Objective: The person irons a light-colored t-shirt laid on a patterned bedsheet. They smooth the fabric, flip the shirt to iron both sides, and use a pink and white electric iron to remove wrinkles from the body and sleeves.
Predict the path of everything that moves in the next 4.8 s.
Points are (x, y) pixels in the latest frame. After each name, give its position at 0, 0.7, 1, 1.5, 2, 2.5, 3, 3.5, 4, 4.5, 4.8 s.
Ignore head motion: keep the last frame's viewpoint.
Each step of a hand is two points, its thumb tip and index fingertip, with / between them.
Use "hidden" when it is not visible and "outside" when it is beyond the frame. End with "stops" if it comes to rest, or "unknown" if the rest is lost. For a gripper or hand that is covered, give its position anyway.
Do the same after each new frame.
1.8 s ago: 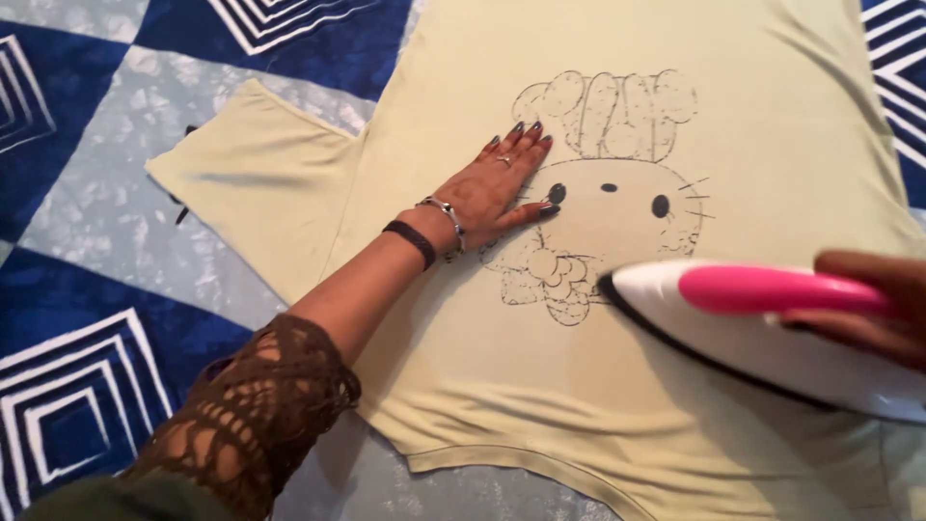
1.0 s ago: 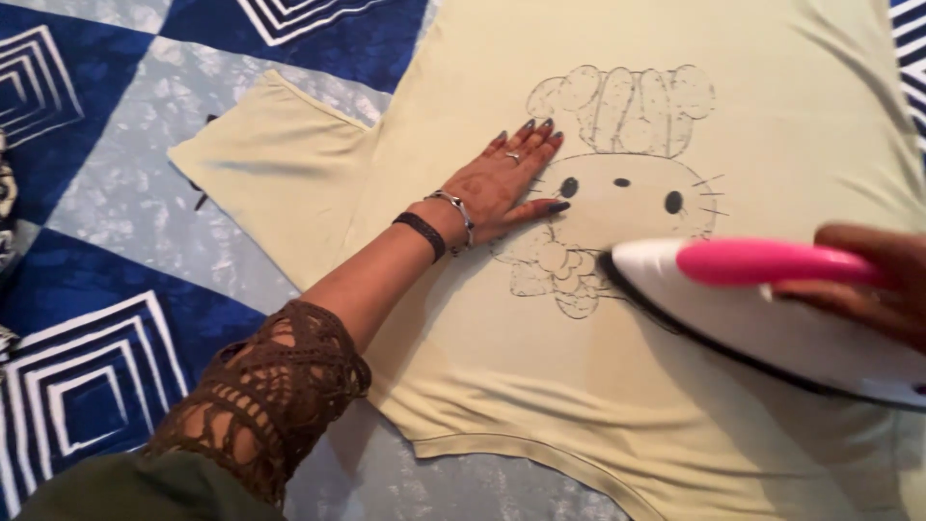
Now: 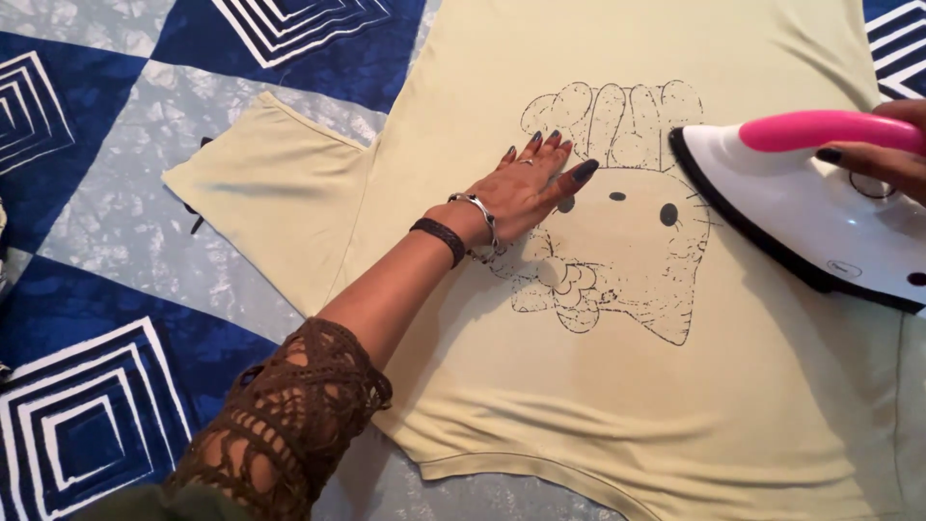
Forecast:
pink and white electric iron: (815, 200) (902, 271) (920, 301) outside outside outside outside outside (669, 355) (710, 405) (773, 341)
left hand: (583, 179)/(566, 149) (590, 198)/(571, 141) (598, 208)/(587, 138) (687, 224)/(681, 140) (698, 229)/(689, 138) (703, 227)/(698, 141) (691, 228)/(694, 137) (651, 217)/(666, 208) (565, 227)/(603, 196) (548, 233)/(571, 199) (549, 219)/(573, 197)
right hand: (703, 277)/(725, 246) (824, 313)/(848, 279) (869, 339)/(891, 304) outside outside outside outside outside (670, 390)/(683, 357) (724, 461)/(726, 426) (830, 356)/(801, 310)

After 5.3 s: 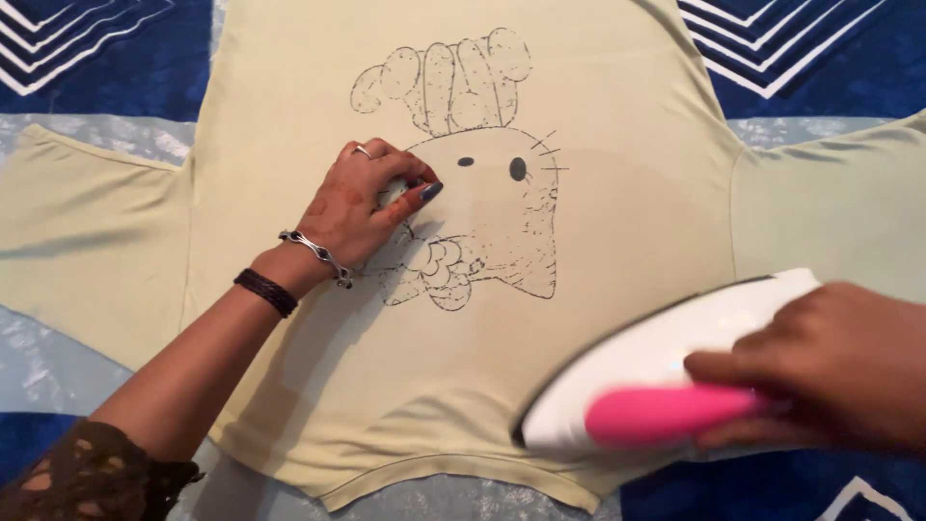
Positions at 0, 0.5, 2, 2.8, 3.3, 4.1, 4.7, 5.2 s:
pink and white electric iron: (673, 373) (703, 204) (681, 126) (698, 299) (743, 98) (707, 49) (660, 53) (622, 141)
left hand: (426, 196)/(426, 182) (432, 211)/(440, 178) (419, 197)/(402, 130) (411, 207)/(400, 128) (409, 207)/(403, 139) (414, 204)/(405, 140) (427, 161)/(388, 104) (407, 161)/(392, 106)
right hand: (729, 421)/(697, 359) (704, 191)/(710, 160) (670, 92)/(698, 77) (756, 302)/(697, 251) (773, 66)/(762, 1) (707, 15)/outside (660, 26)/outside (631, 110)/(594, 59)

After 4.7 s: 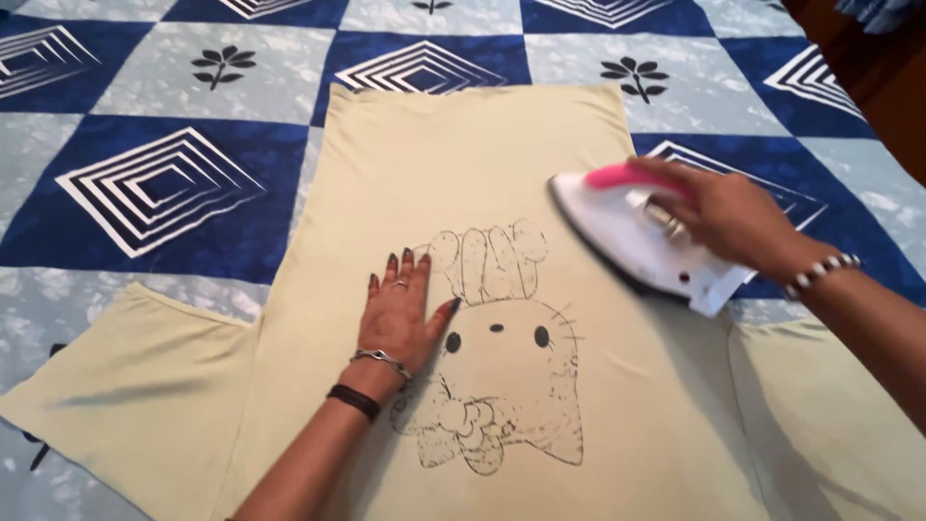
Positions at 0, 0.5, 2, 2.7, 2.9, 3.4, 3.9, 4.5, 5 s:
pink and white electric iron: (651, 229) (626, 299) (494, 417) (487, 420) (478, 423) (458, 377) (427, 336) (362, 448) outside
left hand: (452, 301)/(422, 252) (435, 302)/(425, 255) (279, 328)/(271, 279) (265, 321)/(251, 285) (259, 320)/(252, 285) (251, 323)/(245, 294) (217, 351)/(169, 305) (51, 389)/outside (26, 394)/outside
right hand: (649, 210)/(635, 165) (631, 275)/(597, 231) (525, 421)/(494, 374) (522, 425)/(508, 370) (511, 428)/(502, 371) (474, 391)/(462, 331) (427, 353)/(424, 298) (383, 452)/(372, 394) outside/(363, 478)

